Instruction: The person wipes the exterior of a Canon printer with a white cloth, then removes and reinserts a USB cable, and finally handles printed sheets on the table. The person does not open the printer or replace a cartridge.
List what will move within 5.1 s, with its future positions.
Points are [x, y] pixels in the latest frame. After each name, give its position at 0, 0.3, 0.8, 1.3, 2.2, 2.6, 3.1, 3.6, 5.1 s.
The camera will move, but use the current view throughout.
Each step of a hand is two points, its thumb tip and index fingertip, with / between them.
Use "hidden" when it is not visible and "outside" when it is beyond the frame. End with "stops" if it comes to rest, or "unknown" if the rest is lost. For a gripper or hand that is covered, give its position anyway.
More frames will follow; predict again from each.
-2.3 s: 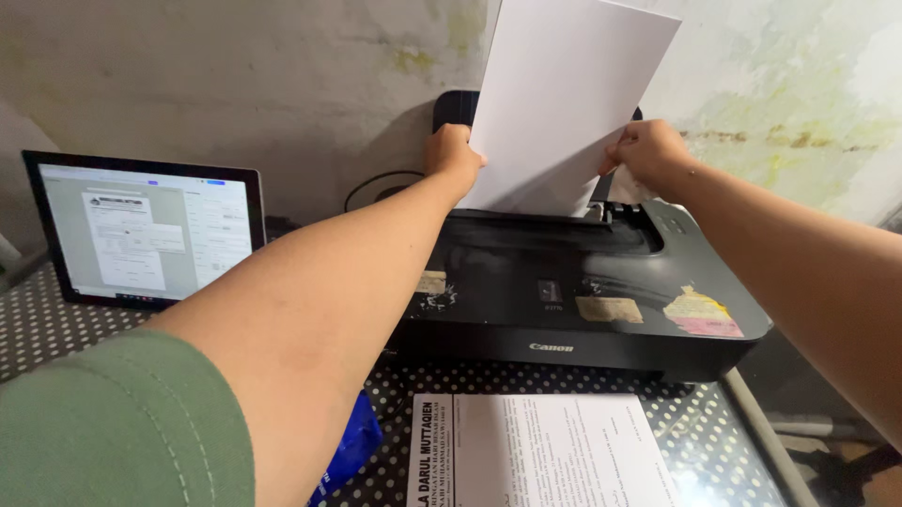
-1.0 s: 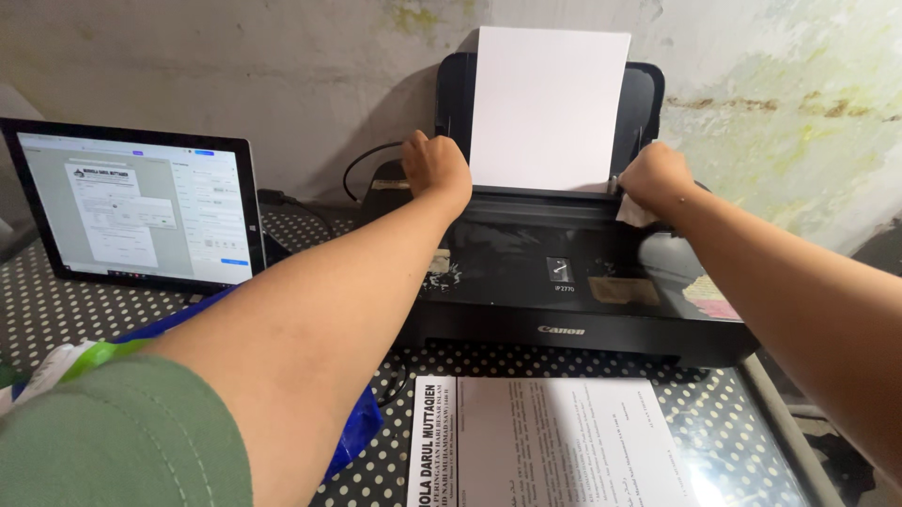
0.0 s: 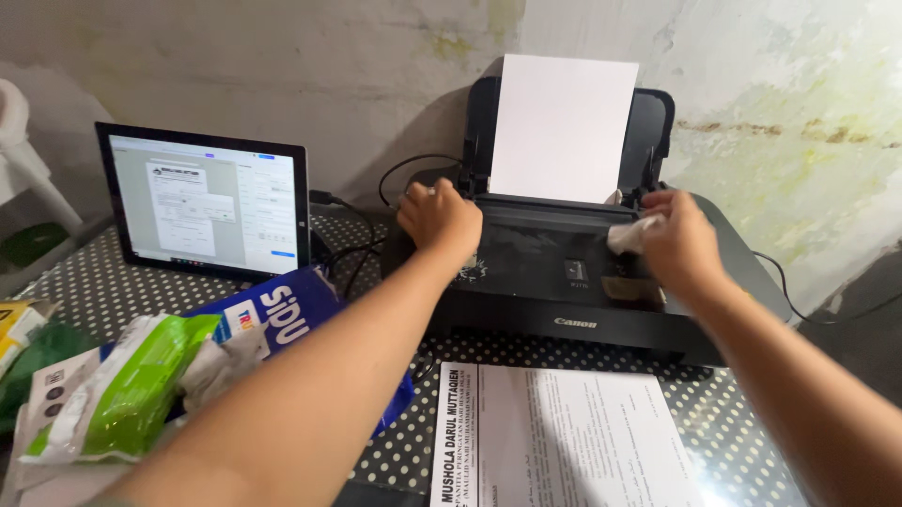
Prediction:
white cloth: [631, 237] [608, 267] [531, 265] [581, 215] [589, 203] [470, 200] [573, 221] [563, 225] [481, 254]
left hand: [460, 202]/[445, 193] [458, 248]/[422, 219] [459, 266]/[427, 228] stops
right hand: [653, 219]/[652, 205] [600, 283]/[625, 266] [565, 265]/[553, 257] [584, 218]/[599, 233] [561, 204]/[589, 207] [466, 212]/[485, 223] [584, 226]/[604, 245] [579, 229]/[585, 236] [486, 296]/[482, 267]

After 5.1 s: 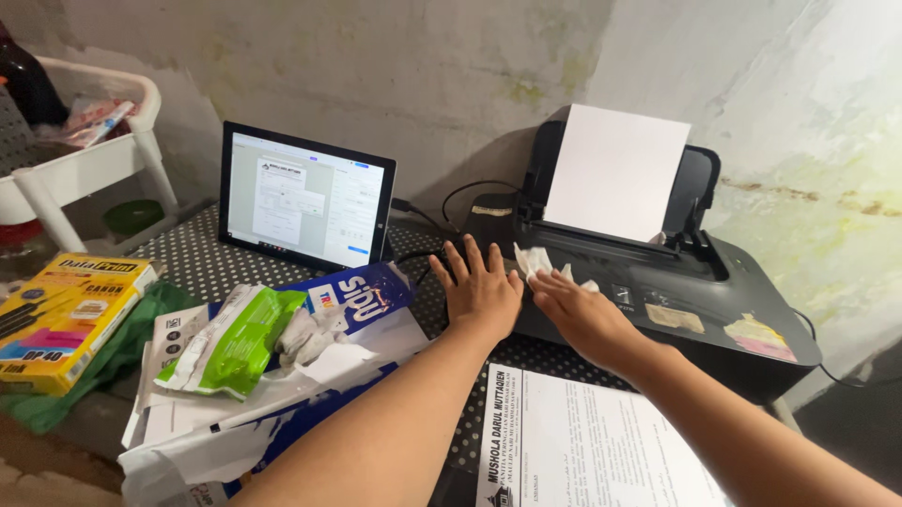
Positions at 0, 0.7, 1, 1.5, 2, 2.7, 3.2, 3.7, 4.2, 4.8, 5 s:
white cloth: [538, 265] [515, 251] [539, 236] [531, 157] [530, 151] [532, 146] [532, 209] [574, 298] [495, 274] [481, 260] [495, 269]
left hand: [512, 273]/[490, 243] [512, 277]/[526, 228] [505, 227]/[510, 224] [521, 140]/[514, 146] [549, 197]/[531, 170] [552, 191]/[534, 162] [532, 192]/[536, 183] [567, 267]/[572, 264] [335, 241]/[316, 238] [311, 254]/[295, 223] [314, 246]/[296, 223]
right hand: [541, 300]/[536, 277] [531, 277]/[522, 268] [604, 265]/[605, 261] [718, 296]/[709, 293] [695, 285]/[698, 280] [703, 281]/[703, 279] [705, 287]/[707, 282] [581, 274]/[581, 262] [501, 246]/[496, 248] [480, 251]/[483, 243] [491, 251]/[492, 244]

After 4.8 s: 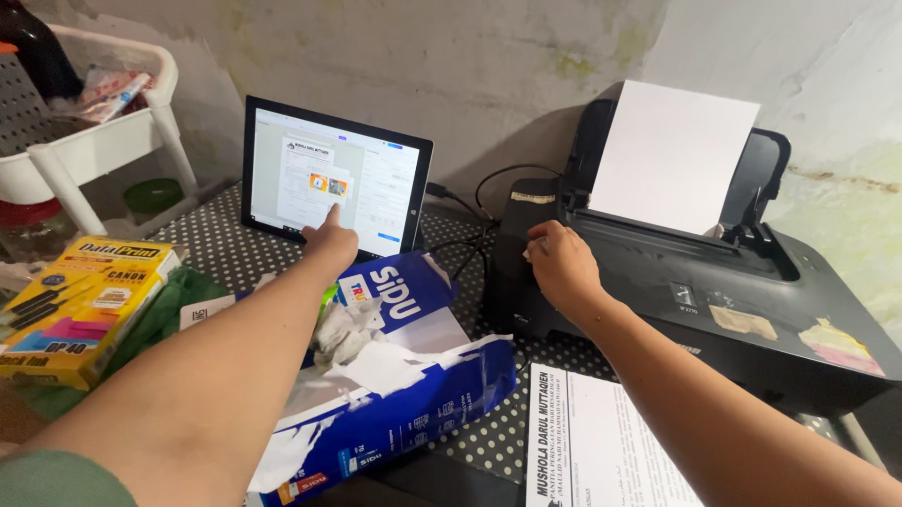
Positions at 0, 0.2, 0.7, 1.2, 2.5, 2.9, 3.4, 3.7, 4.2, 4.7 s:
white cloth: [533, 252] [550, 263] [775, 320] [853, 321] [848, 319] [852, 325] [851, 329] [796, 302] [847, 327] [838, 286]
left hand: [346, 239]/[330, 206] [350, 232]/[331, 206] [555, 206]/[536, 211] [578, 237]/[540, 216] stops
right hand: [534, 243]/[535, 234] [546, 243]/[545, 235] [796, 273]/[776, 261] [839, 287]/[819, 261] [797, 293]/[810, 257] [801, 283]/[806, 259] [837, 288]/[847, 272] [791, 304]/[808, 299] [732, 282]/[775, 263] [814, 283]/[822, 299]

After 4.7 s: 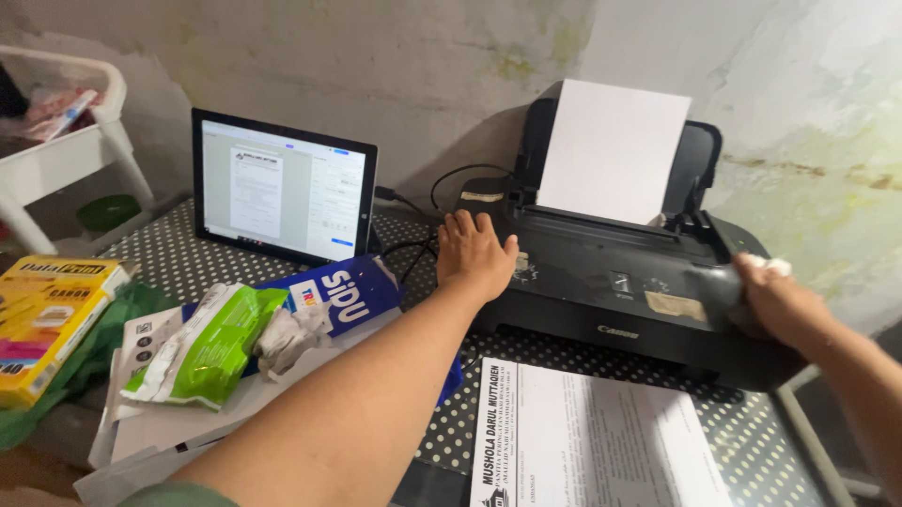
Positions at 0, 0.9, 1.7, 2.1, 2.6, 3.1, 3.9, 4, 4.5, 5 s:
white cloth: [768, 268] [772, 267] [736, 239] [721, 227] [759, 274] [774, 268] [506, 245] [486, 237] [477, 231] [493, 249]
left hand: [513, 236]/[477, 217] [511, 237]/[473, 216] [507, 238]/[468, 217] [512, 237]/[472, 216] [514, 238]/[476, 219] [516, 242]/[480, 218] [380, 253]/[355, 251] [358, 255]/[336, 254] stops
right hand: [746, 265]/[757, 280] [765, 268]/[762, 294] [714, 207]/[716, 240] [726, 221]/[720, 245] [765, 279]/[765, 306] [752, 264]/[767, 274] [483, 268]/[490, 249] [465, 257]/[473, 233] [456, 257]/[469, 228] [481, 272]/[488, 250]

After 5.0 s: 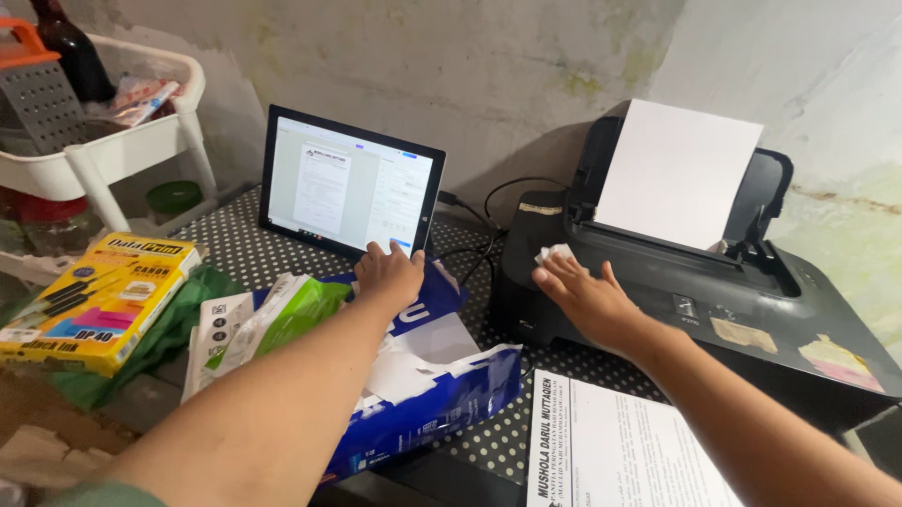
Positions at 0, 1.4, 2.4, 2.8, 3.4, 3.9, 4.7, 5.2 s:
white cloth: [555, 256] [769, 312] [820, 303] [631, 258] [531, 197] [570, 244] [840, 324] [835, 336]
left hand: [420, 253]/[390, 248] [589, 270]/[556, 230] [580, 269]/[551, 230] [573, 271]/[541, 229] [560, 270]/[519, 226] [574, 265]/[532, 220] [582, 278]/[542, 232] [580, 274]/[545, 232]
right hand: [545, 279]/[547, 257] [727, 331]/[749, 310] [778, 300]/[816, 302] [599, 274]/[628, 251] [536, 235]/[514, 200] [592, 284]/[566, 251] [837, 358]/[824, 329] [847, 366]/[835, 336]

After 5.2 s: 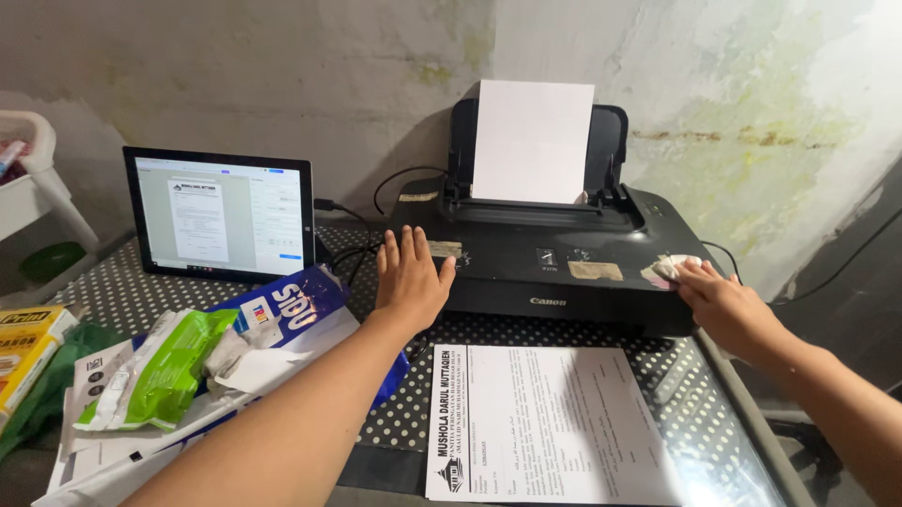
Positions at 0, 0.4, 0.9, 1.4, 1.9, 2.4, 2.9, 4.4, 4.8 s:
white cloth: [675, 268] [665, 241] [698, 266] [626, 287] [491, 311] [626, 333] [461, 280] [545, 302] [724, 255]
left hand: [450, 260]/[415, 228] [451, 262]/[417, 230] [448, 261]/[413, 232] [402, 302]/[392, 262] [395, 310]/[390, 266] [409, 311]/[392, 263] [473, 359]/[473, 316] [429, 300]/[417, 261] [437, 284]/[424, 255]
right hand: [685, 292]/[677, 267] [667, 250]/[669, 237] [700, 274]/[698, 271] [641, 311]/[629, 272] [538, 316]/[470, 290] [643, 363]/[618, 306] [501, 324]/[451, 288] [570, 310]/[509, 299] [749, 252]/[723, 242]

